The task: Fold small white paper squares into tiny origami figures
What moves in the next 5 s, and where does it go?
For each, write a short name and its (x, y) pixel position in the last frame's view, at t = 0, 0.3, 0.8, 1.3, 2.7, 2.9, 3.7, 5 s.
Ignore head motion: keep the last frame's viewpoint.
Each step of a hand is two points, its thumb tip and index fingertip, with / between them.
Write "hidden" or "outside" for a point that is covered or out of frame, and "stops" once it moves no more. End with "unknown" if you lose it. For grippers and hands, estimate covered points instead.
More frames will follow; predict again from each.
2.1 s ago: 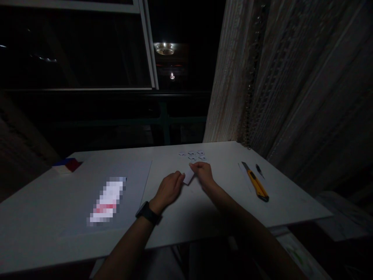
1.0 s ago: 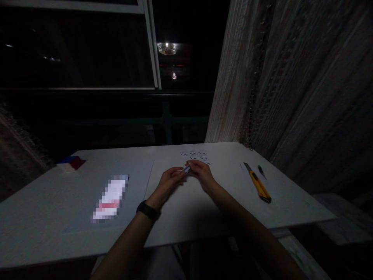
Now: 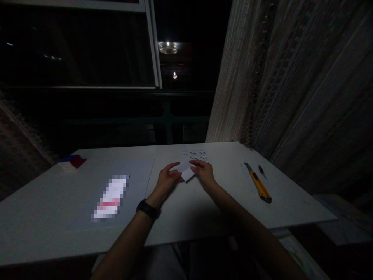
left hand: (184, 173)/(179, 164) (180, 169)/(180, 165) (185, 175)/(180, 163) (180, 169)/(179, 174) (177, 167)/(175, 167) (176, 167)/(175, 168) (174, 165)/(173, 166) (180, 174)/(180, 169)
right hand: (191, 168)/(190, 162) (191, 169)/(190, 163) (189, 169)/(188, 161) (185, 174)/(187, 165) (188, 175)/(187, 164) (189, 174)/(188, 164) (186, 183)/(187, 179) (192, 175)/(189, 167)

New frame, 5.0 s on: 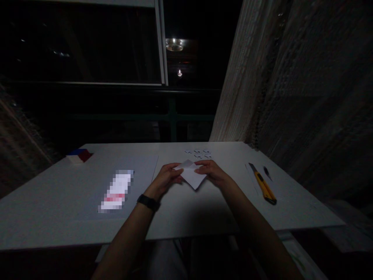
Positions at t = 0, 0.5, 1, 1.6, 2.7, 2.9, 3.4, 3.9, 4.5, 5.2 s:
small folded white paper: (191, 174) (188, 178) (188, 183) (187, 169) (186, 169) (187, 171) (188, 170) (189, 174) (188, 178) (187, 179)
left hand: (184, 171)/(185, 166) (184, 167)/(182, 165) (185, 168)/(183, 164) (180, 162)/(181, 161) (184, 168)/(182, 165) (185, 168)/(184, 167) (189, 173)/(186, 168) (186, 173)/(187, 174) (185, 175)/(185, 175) (184, 178)/(186, 175)
right hand: (196, 172)/(193, 165) (194, 175)/(191, 173) (189, 179)/(186, 170) (192, 168)/(189, 162) (192, 165)/(192, 163) (192, 165)/(192, 165) (195, 163)/(195, 166) (196, 170)/(194, 166) (196, 175)/(190, 168) (194, 177)/(188, 172)

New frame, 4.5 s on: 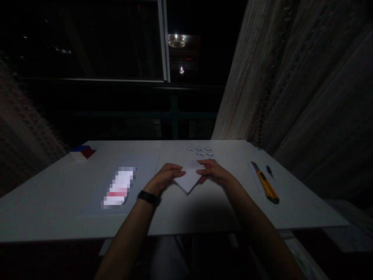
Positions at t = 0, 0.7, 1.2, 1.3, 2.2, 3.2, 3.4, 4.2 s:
small folded white paper: (189, 176) (189, 177) (185, 159) (184, 158) (188, 169) (197, 158) stops
left hand: (186, 173)/(186, 172) (186, 175)/(188, 172) (170, 154)/(182, 159) (180, 160)/(187, 163) (189, 171)/(187, 171) (189, 166)/(189, 167) (189, 166)/(188, 165) (189, 165)/(190, 159)
right hand: (198, 173)/(191, 165) (195, 175)/(190, 169) (198, 164)/(193, 159) (197, 164)/(192, 159) (193, 167)/(191, 159) (194, 163)/(197, 168) (194, 164)/(197, 167) (196, 160)/(196, 159)

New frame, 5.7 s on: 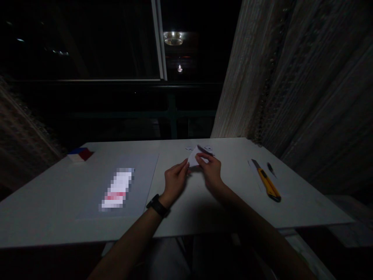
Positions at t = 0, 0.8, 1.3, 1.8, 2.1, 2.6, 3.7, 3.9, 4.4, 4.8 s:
small folded white paper: (196, 156) (187, 159) (193, 166) (200, 153) (202, 153) (201, 154) (200, 154) (199, 154) (199, 154) (196, 152)
left hand: (188, 166)/(188, 160) (187, 165)/(186, 170) (189, 169)/(188, 174) (191, 168)/(190, 162) (190, 167)/(190, 162) (190, 167)/(188, 160) (190, 164)/(189, 159) (189, 163)/(188, 160) (188, 164)/(187, 160) (185, 162)/(183, 158)
right hand: (197, 157)/(197, 155) (191, 163)/(193, 161) (190, 165)/(191, 165) (198, 156)/(198, 156) (200, 155)/(200, 156) (200, 156)/(200, 156) (198, 156)/(199, 158) (198, 156)/(199, 157) (197, 155)/(199, 157) (194, 153)/(195, 156)

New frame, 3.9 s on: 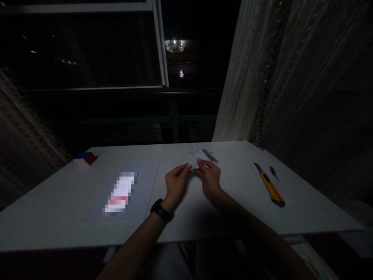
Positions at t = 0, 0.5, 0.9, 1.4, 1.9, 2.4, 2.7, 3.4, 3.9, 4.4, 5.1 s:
small folded white paper: (200, 158) (200, 158) (197, 156) (196, 155) (193, 159) (190, 166) (189, 165) (180, 159) (180, 158) (181, 158) (186, 160)
left hand: (190, 167)/(189, 164) (190, 168)/(189, 164) (186, 166)/(185, 162) (187, 166)/(185, 162) (190, 167)/(189, 167) (192, 171)/(189, 177) (191, 171)/(189, 177) (183, 166)/(182, 170) (183, 166)/(182, 171) (184, 166)/(182, 173) (188, 169)/(186, 174)
right hand: (199, 160)/(200, 161) (198, 159)/(200, 161) (195, 158)/(196, 160) (195, 155)/(197, 156) (191, 158)/(193, 159) (188, 166)/(190, 165) (188, 166)/(190, 163) (183, 172)/(185, 178) (181, 174)/(187, 178) (182, 174)/(189, 178) (188, 170)/(193, 175)

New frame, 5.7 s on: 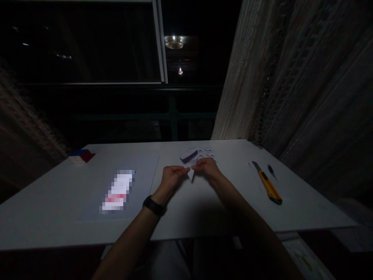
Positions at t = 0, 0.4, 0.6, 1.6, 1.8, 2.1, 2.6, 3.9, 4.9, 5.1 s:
small folded white paper: (190, 163) (191, 163) (191, 165) (191, 164) (191, 163) (183, 157) (180, 160) (192, 161) (190, 167) (190, 167)
left hand: (191, 169)/(187, 174) (192, 170)/(189, 174) (192, 170)/(189, 173) (193, 170)/(190, 174) (191, 169)/(189, 172) (184, 165)/(182, 167) (186, 163)/(188, 171) (193, 171)/(190, 176) (193, 177)/(191, 178) (192, 178)/(191, 179)
right hand: (191, 167)/(197, 168) (191, 164)/(198, 166) (193, 163)/(199, 164) (196, 156)/(200, 161) (194, 156)/(197, 163) (183, 170)/(186, 174) (183, 175)/(185, 177) (191, 167)/(197, 167) (196, 173)/(196, 160) (197, 173)/(197, 159)

